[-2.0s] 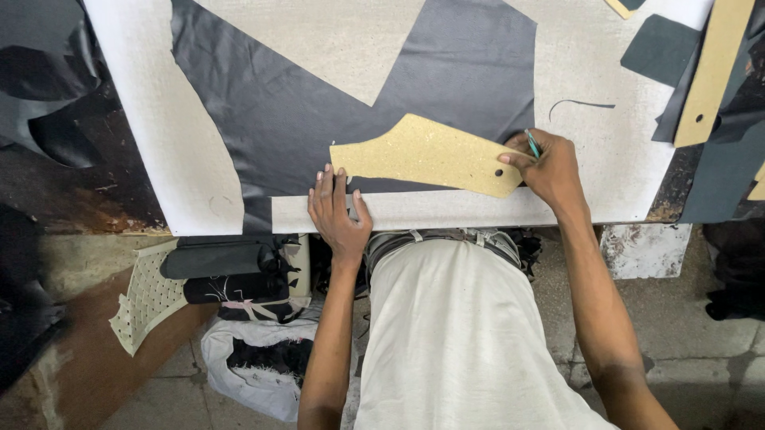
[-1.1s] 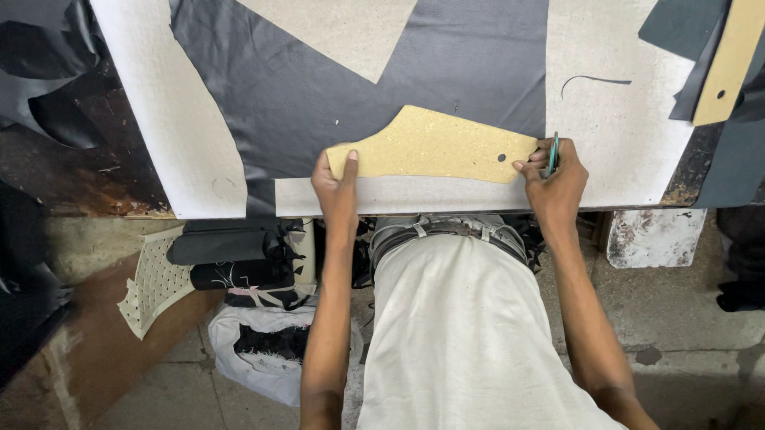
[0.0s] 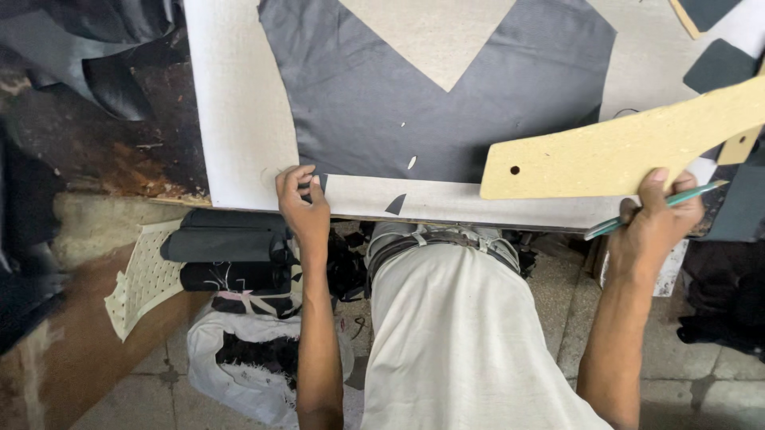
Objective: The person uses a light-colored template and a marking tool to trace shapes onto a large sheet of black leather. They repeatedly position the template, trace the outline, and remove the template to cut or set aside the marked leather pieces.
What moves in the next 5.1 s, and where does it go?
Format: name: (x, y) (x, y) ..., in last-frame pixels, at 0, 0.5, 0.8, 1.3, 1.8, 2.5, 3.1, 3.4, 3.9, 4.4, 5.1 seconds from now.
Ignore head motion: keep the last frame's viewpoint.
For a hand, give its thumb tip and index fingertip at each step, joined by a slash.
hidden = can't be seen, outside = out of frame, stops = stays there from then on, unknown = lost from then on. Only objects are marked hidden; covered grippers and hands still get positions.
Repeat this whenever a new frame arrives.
long curved yellow template: (633, 153) (533, 123) (507, 82) (497, 78) (497, 85) (493, 93) (496, 83) (497, 82) (495, 89) (497, 86) (493, 96)
teal cutting knife: (655, 208) (586, 148) (559, 94) (565, 79) (560, 94) (563, 92) (556, 94) (554, 94) (553, 104) stops
left hand: (317, 180)/(313, 167) (412, 191)/(412, 173) (441, 191)/(427, 160) (435, 184)/(419, 155) (433, 186)/(412, 149) (436, 188)/(410, 148) (430, 186)/(413, 153) (428, 185)/(412, 154) stops
right hand: (657, 167)/(649, 173) (561, 133)/(558, 129) (537, 76)/(545, 74) (526, 84)/(545, 74) (537, 93)/(543, 79) (543, 91)/(544, 78) (538, 93)/(540, 78) (539, 93)/(539, 78) (533, 105)/(539, 83) (528, 107)/(537, 87) (529, 106)/(537, 102)

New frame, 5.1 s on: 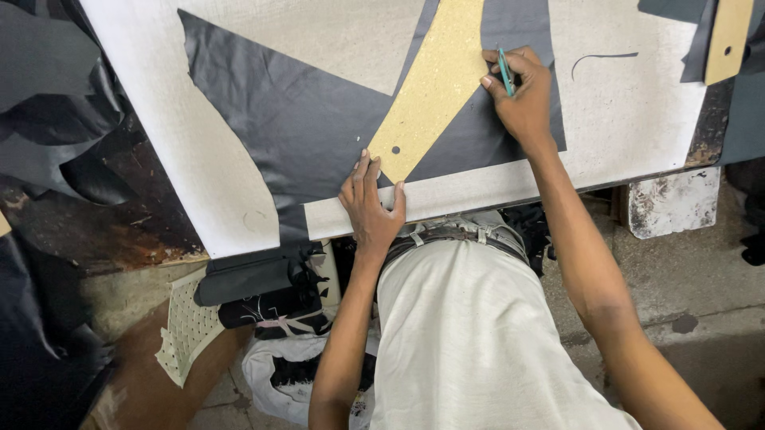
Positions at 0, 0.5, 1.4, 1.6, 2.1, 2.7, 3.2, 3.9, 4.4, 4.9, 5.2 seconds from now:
long curved yellow template: (440, 81) (439, 79) (461, 54) (460, 47) (442, 104) (456, 78) (448, 71) (440, 77) (439, 86) (454, 103) (466, 102)
teal cutting knife: (506, 72) (506, 70) (437, 85) (427, 84) (481, 16) outside outside (481, 118) (389, 168) (436, 134) (465, 113)
large black leather sheet: (299, 119) (299, 119) (299, 119) (299, 119) (299, 119) (299, 119) (299, 119) (280, 131) (300, 126) (289, 132) (289, 132)
narrow black leather strip: hidden hidden hidden hidden outside outside (424, 36) (340, 77) stops
left hand: (400, 187)/(376, 159) (400, 188)/(365, 155) (481, 148)/(456, 131) (482, 142)/(454, 108) (487, 149)/(467, 109) (485, 156)/(469, 114) (482, 146)/(464, 103) (353, 161)/(335, 140) (282, 168)/(269, 170) (408, 122)/(447, 77) (410, 123)/(453, 69)
right hand: (483, 79)/(489, 73) (483, 79)/(489, 73) (409, 139)/(377, 132) (403, 147)/(375, 140) (457, 84)/(425, 89) outside outside (485, 126)/(477, 110) (401, 180)/(390, 158) (405, 193)/(391, 171) (449, 214)/(426, 191)

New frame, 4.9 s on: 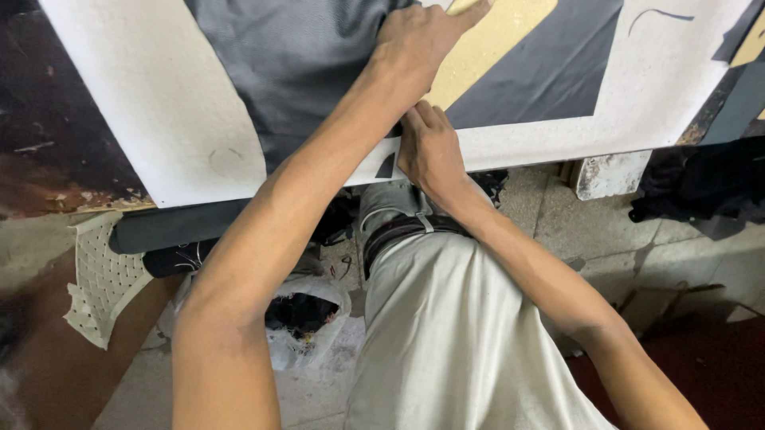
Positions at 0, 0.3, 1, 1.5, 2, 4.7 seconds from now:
long curved yellow template: (493, 33) (494, 36) (500, 5) outside outside outside
teal cutting knife: (468, 71) (504, 50) (589, 1) outside outside hidden
left hand: (424, 48)/outside (422, 50)/outside (422, 50)/outside (426, 55)/outside (487, 26)/outside outside
right hand: (415, 138)/(405, 109) (457, 166)/(438, 139) (526, 63)/(486, 61) (574, 13)/outside outside unknown

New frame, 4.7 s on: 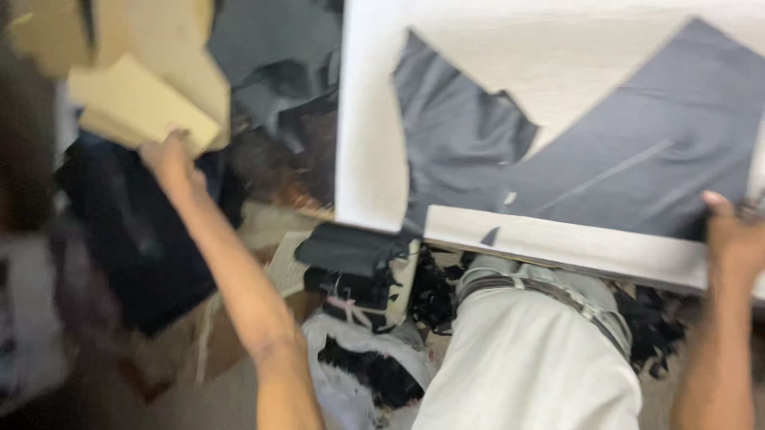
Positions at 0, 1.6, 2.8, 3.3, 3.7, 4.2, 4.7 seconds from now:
long curved yellow template: (143, 102) (253, 83) hidden hidden hidden hidden hidden
teal cutting knife: hidden hidden (676, 130) (638, 175) (719, 152) outside outside
curved black leather panel: (604, 137) (546, 167) (578, 186) (556, 197) hidden hidden hidden
dark gray-green leather panel: hidden hidden (588, 175) (566, 200) hidden hidden hidden
pointed black leather offcut: hidden (762, 208) (762, 208) (762, 208) (757, 216) (713, 218) (643, 187)
left hand: (181, 126)/(169, 125) (496, 200)/(488, 188) (533, 228)/(516, 216) (520, 223)/(506, 207) (609, 239)/(598, 217) (587, 245)/(575, 239) (539, 160)/(538, 153)

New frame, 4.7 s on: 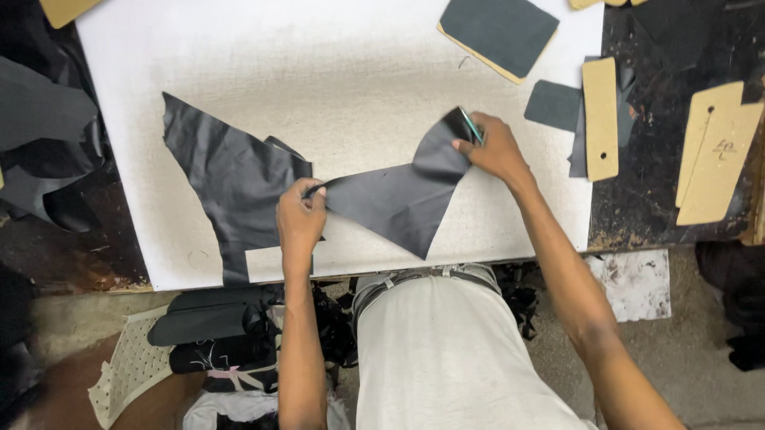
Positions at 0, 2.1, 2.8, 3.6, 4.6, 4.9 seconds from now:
teal cutting knife: (472, 127) (530, 136) (472, 220) (510, 162) (736, 206) (461, 231)
pointed black leather offcut: (406, 197) (406, 186) (384, 161) (403, 190) (399, 187) (381, 157)
wide rectangular yellow template: (484, 61) (474, 86) (408, 206) (445, 127) hidden hidden
tapered yellow template with hole: (721, 162) (721, 162) (721, 162) (721, 162) (675, 139) (421, 210)
left hand: (324, 192)/(323, 187) (378, 241)/(370, 213) (381, 249)/(371, 221) (373, 246)/(362, 223) (366, 245)/(365, 230) (377, 249)/(361, 223)
right hand: (454, 149)/(464, 141) (511, 95)/(521, 86) (451, 220)/(456, 202) (495, 144)/(487, 164) (681, 184)/(698, 184) (468, 233)/(457, 213)

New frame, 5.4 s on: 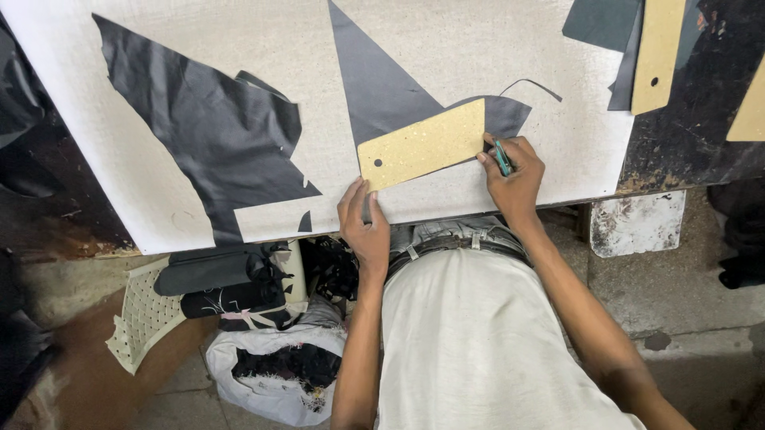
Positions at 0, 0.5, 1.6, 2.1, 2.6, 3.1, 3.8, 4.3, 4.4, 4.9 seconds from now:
teal cutting knife: (501, 158) (515, 157) (407, 90) (402, 122) (538, 99) (493, 124) (513, 196) (574, 209) (631, 213) (697, 170)
pointed black leather offcut: (382, 96) (382, 96) (382, 96) (382, 96) (382, 96) (382, 96) (382, 96) (382, 96) (380, 83) (403, 99)
tapered yellow template with hole: (422, 146) (430, 146) (476, 142) (433, 144) (433, 148) (427, 149) (438, 149) (532, 218) (568, 177) (660, 120)
dark gray four-sided leather piece: hidden hidden hidden hidden hidden hidden hidden (539, 169) (593, 152) (697, 99)
left hand: (374, 197)/(368, 182) (378, 198)/(376, 189) (479, 161)/(448, 137) (483, 166)/(455, 142) (463, 174)/(436, 138) (433, 180)/(446, 130) (429, 170)/(423, 131) (514, 182)/(528, 174) (466, 120)/(470, 98) (409, 138)/(412, 127)
right hand: (480, 157)/(486, 141) (484, 161)/(494, 153) (425, 143)/(403, 158) (426, 120)/(398, 116) (541, 113)/(522, 94) (493, 134)/(497, 116) (512, 204)/(513, 192) (548, 207)/(549, 194) (606, 196)/(609, 182) (688, 148)/(676, 144)

